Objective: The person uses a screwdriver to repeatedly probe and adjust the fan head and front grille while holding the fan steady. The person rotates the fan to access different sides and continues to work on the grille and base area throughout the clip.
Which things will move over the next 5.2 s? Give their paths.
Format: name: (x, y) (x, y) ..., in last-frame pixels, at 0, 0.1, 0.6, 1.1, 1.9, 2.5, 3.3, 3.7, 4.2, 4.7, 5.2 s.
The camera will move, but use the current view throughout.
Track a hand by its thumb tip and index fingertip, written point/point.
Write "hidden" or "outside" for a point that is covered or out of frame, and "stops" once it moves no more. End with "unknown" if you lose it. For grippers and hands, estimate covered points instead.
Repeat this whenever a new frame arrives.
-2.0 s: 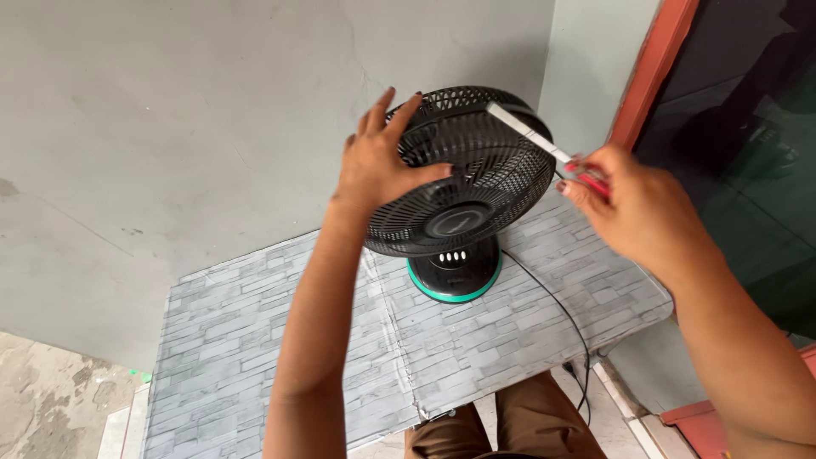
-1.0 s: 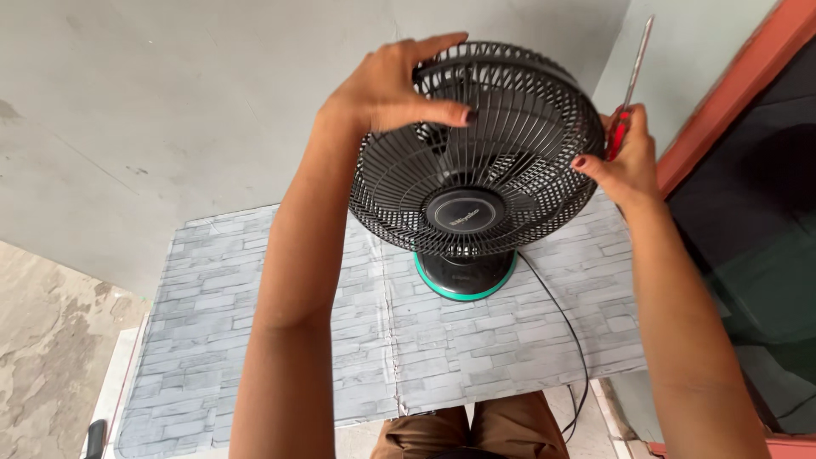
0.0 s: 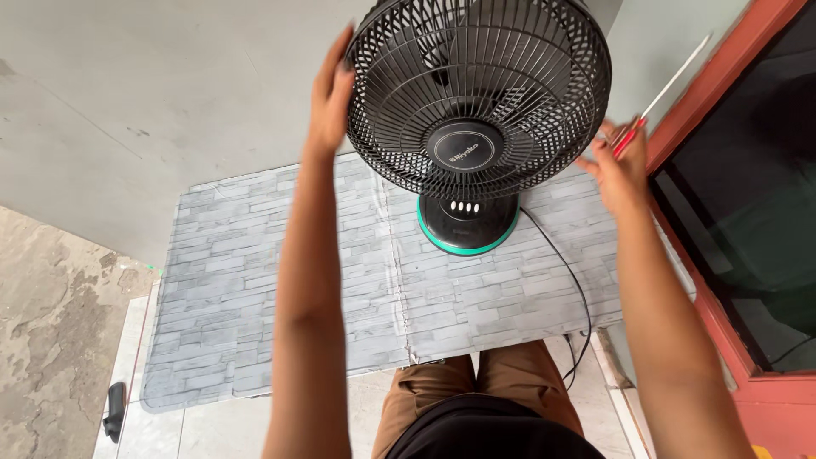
red-handled screwdriver: (651, 106) (638, 126) (602, 149) (606, 179) (517, 224) (490, 205) (497, 221) (556, 220) (653, 153) (640, 118) (624, 141)
left hand: (349, 68)/(350, 29) (339, 104)/(348, 73) (357, 149)/(389, 129) (351, 153)/(381, 130) (448, 208)/(443, 194) (471, 257)/(448, 216) (468, 258)/(445, 214) (464, 234)/(436, 202) (348, 171)/(338, 144) (356, 144)/(370, 129) (349, 129)/(372, 118)
right hand: (597, 136)/(616, 121) (584, 153)/(598, 144) (565, 160)/(570, 136) (579, 173)/(572, 163) (529, 201)/(517, 195) (512, 185)/(501, 175) (503, 214)/(492, 199) (553, 204)/(538, 219) (604, 159)/(617, 163) (569, 155)/(606, 138) (550, 172)/(591, 164)

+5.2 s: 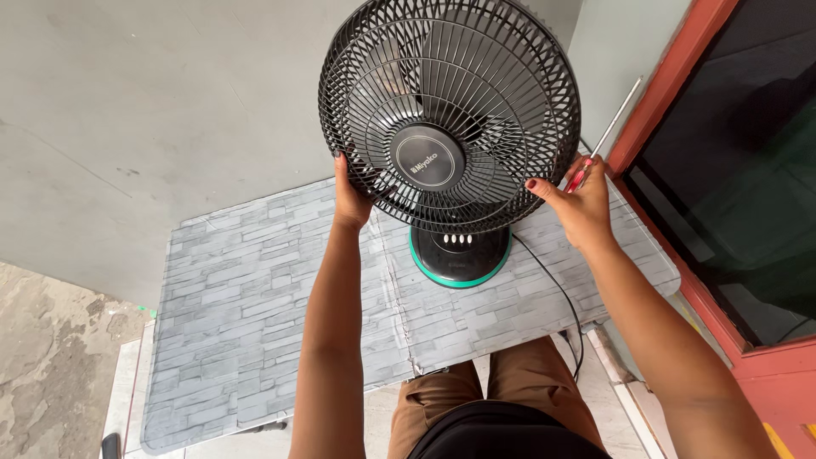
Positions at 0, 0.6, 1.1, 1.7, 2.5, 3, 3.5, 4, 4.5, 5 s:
black table fan with teal base rim: (450, 134) (452, 137) (444, 141) (454, 138) (468, 140) (474, 140) (474, 141) (475, 142) (472, 141) (468, 144)
red-handled screwdriver: (598, 147) (601, 152) (586, 162) (615, 132) (612, 116) (611, 123) (601, 132) (602, 135) (608, 131) (611, 124)
round black fan grille cap: (425, 159) (425, 159) (425, 159) (425, 159) (444, 172) (461, 173) (458, 177) (451, 177) (442, 178) (398, 205)
left hand: (336, 156)/(357, 144) (335, 154)/(358, 145) (333, 140)/(341, 134) (343, 155)/(314, 134) (460, 171)/(402, 130) (453, 174)/(418, 136) (446, 185)/(417, 144) (434, 183)/(406, 147) (426, 189)/(394, 150) (351, 196)/(345, 152)
right hand: (533, 181)/(570, 170) (530, 186)/(572, 173) (521, 201)/(559, 180) (560, 172)/(587, 156) (543, 168)/(585, 138) (542, 176)/(580, 136) (530, 186)/(574, 137) (532, 186)/(573, 140) (541, 183)/(577, 138) (549, 174)/(584, 136)

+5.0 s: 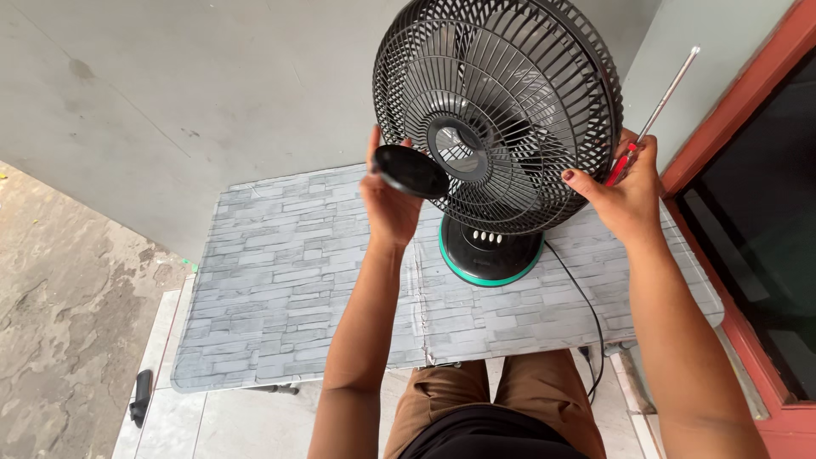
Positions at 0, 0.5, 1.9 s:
red-handled screwdriver: (644, 128) (640, 134) (616, 135)
round black fan grille cap: (411, 171) (428, 165) (452, 134)
left hand: (375, 167)/(377, 126) (426, 173)/(400, 134) (464, 152)/(422, 117)
right hand: (572, 171)/(615, 138) (566, 173)/(612, 145) (544, 178)/(588, 141)

